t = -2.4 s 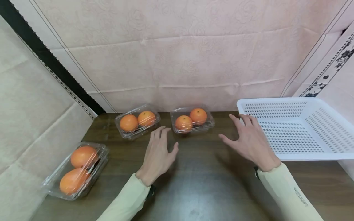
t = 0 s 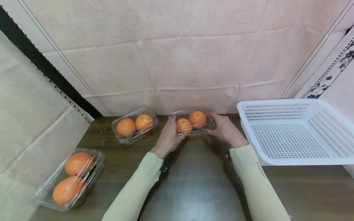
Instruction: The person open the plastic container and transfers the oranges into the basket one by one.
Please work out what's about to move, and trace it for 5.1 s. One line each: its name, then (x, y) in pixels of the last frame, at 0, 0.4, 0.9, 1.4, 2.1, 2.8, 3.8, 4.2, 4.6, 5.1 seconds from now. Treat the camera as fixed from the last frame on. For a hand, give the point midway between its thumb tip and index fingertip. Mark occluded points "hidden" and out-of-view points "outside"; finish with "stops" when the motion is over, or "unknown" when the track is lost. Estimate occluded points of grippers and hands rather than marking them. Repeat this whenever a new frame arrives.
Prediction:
clear plastic clamshell container: (192, 123) (196, 123) (198, 124) (198, 124) (201, 124) (202, 124) (202, 125) (204, 125) (205, 125) (207, 125)
orange: (197, 119) (202, 120) (205, 121) (205, 122) (207, 122) (209, 123) (210, 123) (211, 123) (212, 126) (215, 127)
left hand: (180, 125) (183, 126) (185, 127) (182, 126) (182, 127) (183, 127) (182, 126) (183, 130) (184, 132) (186, 133)
right hand: (205, 124) (209, 125) (213, 127) (213, 127) (214, 126) (215, 126) (216, 119) (217, 114) (219, 111) (222, 109)

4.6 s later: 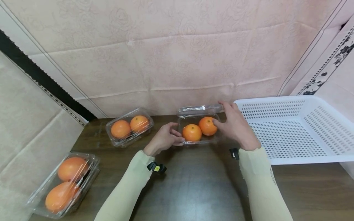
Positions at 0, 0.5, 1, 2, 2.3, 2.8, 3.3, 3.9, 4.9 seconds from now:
orange: (208, 126) (210, 127) (211, 130) stops
left hand: (180, 132) (182, 133) (182, 136) (183, 139) stops
right hand: (215, 111) (218, 108) (218, 110) (211, 130) (209, 133) stops

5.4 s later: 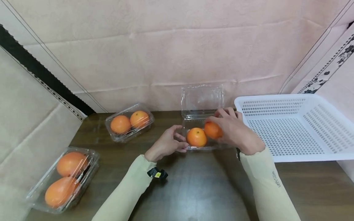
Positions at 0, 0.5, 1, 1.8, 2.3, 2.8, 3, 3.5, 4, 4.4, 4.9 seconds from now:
orange: (213, 129) (218, 132) (215, 135) (217, 134) (220, 134) (224, 134) (225, 133) (230, 132) (235, 130) (239, 129) (243, 127)
right hand: (209, 133) (214, 135) (211, 139) (212, 138) (215, 137) (219, 137) (221, 136) (225, 135) (230, 133) (233, 132) (236, 129)

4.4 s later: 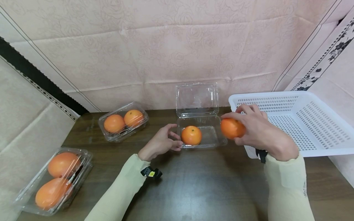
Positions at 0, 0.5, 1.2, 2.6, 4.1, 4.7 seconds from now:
orange: (233, 126) (237, 125) (244, 123) (250, 125) (244, 118) (243, 113)
right hand: (227, 130) (230, 127) (238, 125) (244, 126) (236, 118) (235, 114)

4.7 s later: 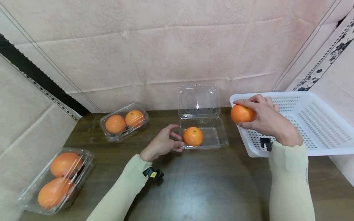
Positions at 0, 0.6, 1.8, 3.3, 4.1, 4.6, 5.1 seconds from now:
orange: (243, 114) (239, 109) (242, 101) (258, 115) (262, 120) (261, 123) (259, 127)
right hand: (235, 114) (232, 111) (234, 102) (251, 116) (254, 121) (253, 124) (252, 128)

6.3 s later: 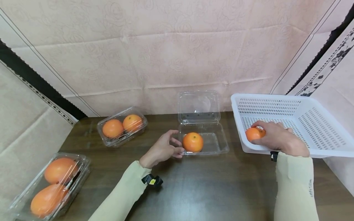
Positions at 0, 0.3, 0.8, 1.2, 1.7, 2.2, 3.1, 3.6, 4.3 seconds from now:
right hand: (250, 135) (249, 136) (248, 136) (249, 136) (249, 135) (249, 132) (248, 128) (246, 127) (242, 126)

